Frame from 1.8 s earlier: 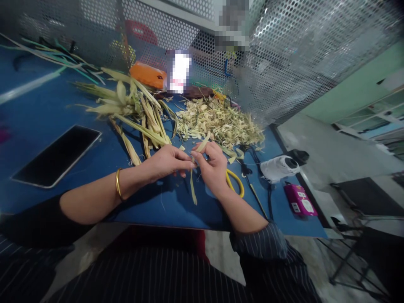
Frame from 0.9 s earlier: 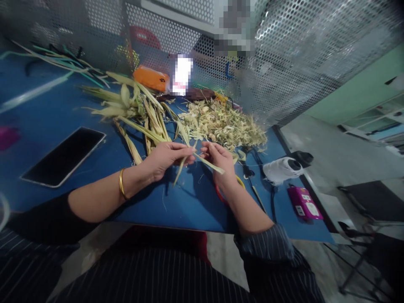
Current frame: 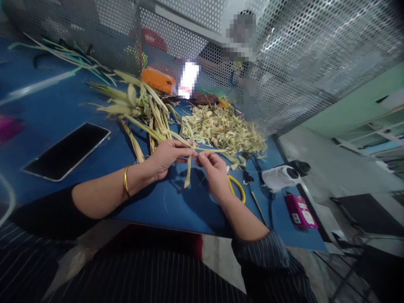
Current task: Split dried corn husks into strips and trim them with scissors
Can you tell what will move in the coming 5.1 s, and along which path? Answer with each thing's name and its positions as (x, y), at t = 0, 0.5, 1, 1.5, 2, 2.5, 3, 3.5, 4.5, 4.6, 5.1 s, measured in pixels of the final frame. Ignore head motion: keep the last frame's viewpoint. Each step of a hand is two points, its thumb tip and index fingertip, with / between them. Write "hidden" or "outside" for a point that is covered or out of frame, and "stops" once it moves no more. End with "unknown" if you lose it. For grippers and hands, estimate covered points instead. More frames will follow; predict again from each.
knotted pale corn husk strips: (193, 152) (196, 157) (199, 163) (196, 158) (197, 163) (193, 155) (196, 148) (196, 153) (189, 150) (191, 150) (198, 164)
left hand: (198, 151)/(197, 149) (203, 155)/(200, 160) (205, 161)/(202, 166) (202, 156)/(199, 160) (201, 162)/(199, 167) (194, 150)/(192, 153) (188, 144)/(192, 141) (201, 148)/(199, 148) (192, 142)/(191, 147) (194, 144)/(193, 148) (204, 165)/(199, 170)
right hand: (200, 153)/(198, 158) (205, 152)/(203, 157) (208, 151)/(208, 158) (208, 149)/(201, 157) (202, 153)/(203, 161) (193, 160)/(196, 167) (204, 154)/(204, 158) (202, 156)/(202, 161) (205, 155)/(200, 165) (222, 147)/(207, 152) (209, 152)/(205, 157)

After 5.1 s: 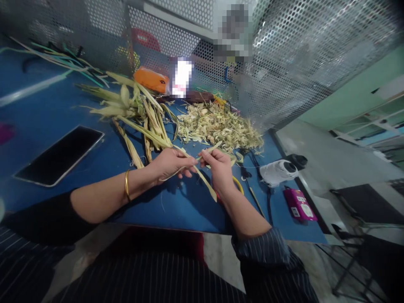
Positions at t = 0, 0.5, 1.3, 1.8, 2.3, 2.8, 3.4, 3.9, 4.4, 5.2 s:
knotted pale corn husk strips: (194, 162) (193, 172) (192, 170) (184, 153) (184, 150) (185, 151) (193, 156) (189, 151) (193, 155) (191, 152)
left hand: (200, 163)/(195, 169) (195, 181)/(196, 185) (200, 173)/(192, 181) (189, 152)/(189, 156) (187, 145)/(190, 145) (190, 148)/(192, 152) (196, 157)/(197, 161) (193, 150)/(190, 151) (197, 160)/(194, 162) (196, 155)/(194, 161)
right hand: (204, 149)/(201, 155) (191, 159)/(194, 165) (205, 152)/(206, 156) (188, 166)/(185, 165) (188, 163)/(186, 165) (182, 169)/(176, 164) (201, 152)/(202, 160) (201, 154)/(199, 155) (201, 156)/(198, 158) (201, 154)/(203, 149)

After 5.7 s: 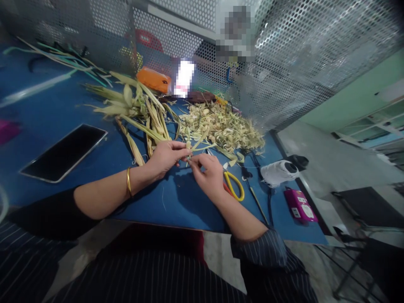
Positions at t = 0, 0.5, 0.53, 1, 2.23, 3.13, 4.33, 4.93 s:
knotted pale corn husk strips: (189, 151) (193, 152) (193, 152) (194, 155) (197, 168) (200, 174) (189, 152) (188, 152)
left hand: (194, 152)/(192, 154) (196, 153)/(192, 153) (196, 154)/(192, 152) (196, 157)/(190, 153) (195, 173)/(197, 175) (204, 182)/(198, 187) (197, 158)/(192, 160) (198, 154)/(188, 160)
right hand: (191, 161)/(191, 168) (212, 148)/(209, 150) (211, 148)/(209, 150) (198, 155)/(198, 161) (202, 153)/(203, 157) (198, 152)/(198, 159) (182, 170)/(180, 168) (188, 164)/(186, 165)

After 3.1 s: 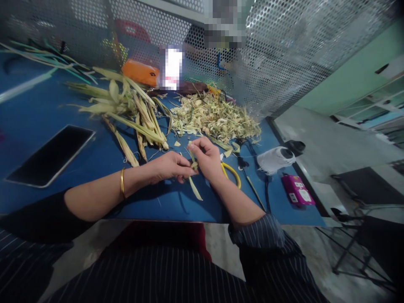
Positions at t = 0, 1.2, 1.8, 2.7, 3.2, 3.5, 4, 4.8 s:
knotted pale corn husk strips: (193, 167) (181, 146) (179, 145) (181, 145) (187, 150) (190, 151) (190, 155) (191, 160)
left hand: (198, 174)/(192, 180) (189, 151)/(184, 153) (189, 147)/(180, 153) (187, 139)/(183, 145) (191, 151)/(187, 155) (195, 152)/(191, 157) (193, 157)/(191, 160) (197, 159)/(194, 167)
right hand: (190, 145)/(190, 151) (175, 164)/(173, 162) (180, 157)/(178, 159) (191, 147)/(192, 146) (192, 143)/(192, 148) (193, 142)/(195, 149) (196, 140)/(199, 147) (198, 141)/(197, 142)

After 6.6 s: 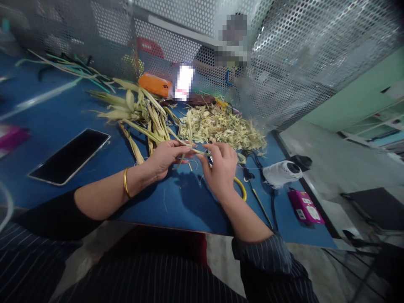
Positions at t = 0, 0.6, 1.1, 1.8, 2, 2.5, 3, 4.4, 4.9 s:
knotted pale corn husk strips: (191, 150) (190, 156) (199, 164) (198, 170) (196, 171) (197, 163) (194, 155) (194, 153) (190, 150)
left hand: (197, 149)/(196, 148) (200, 151)/(193, 155) (203, 165)/(199, 171) (202, 175)/(191, 182) (202, 178)/(193, 185) (202, 162)/(198, 171) (195, 152)/(198, 153) (194, 150)/(201, 156) (192, 144)/(197, 153)
right hand: (199, 156)/(201, 154) (195, 162)/(198, 175) (203, 151)/(206, 162) (198, 157)/(200, 165) (197, 156)/(198, 163) (201, 152)/(203, 161) (195, 160)/(192, 163) (198, 159)/(194, 166) (199, 158)/(198, 151)

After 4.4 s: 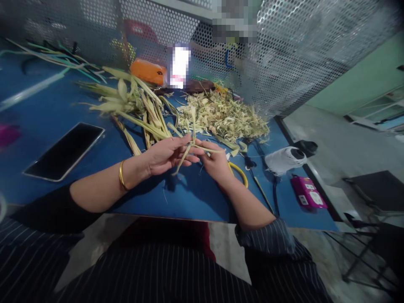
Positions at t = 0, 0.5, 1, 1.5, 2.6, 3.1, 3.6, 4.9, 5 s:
knotted pale corn husk strips: (192, 143) (188, 140) (191, 152) (192, 145) (193, 143) (189, 141) (194, 146) (191, 151) (191, 150)
left hand: (192, 140)/(199, 145) (189, 133)/(196, 142) (199, 150)/(196, 157) (200, 146)/(199, 151) (195, 146)/(198, 141) (191, 136)/(193, 135) (195, 142)/(199, 143) (194, 149)/(193, 157) (194, 149)/(193, 156)
right hand: (197, 149)/(193, 156) (198, 147)/(197, 140) (203, 142)/(201, 145) (208, 140)/(209, 142) (200, 147)/(204, 157) (193, 148)/(196, 158) (195, 150)/(193, 154) (197, 153)/(194, 156) (197, 153)/(194, 156)

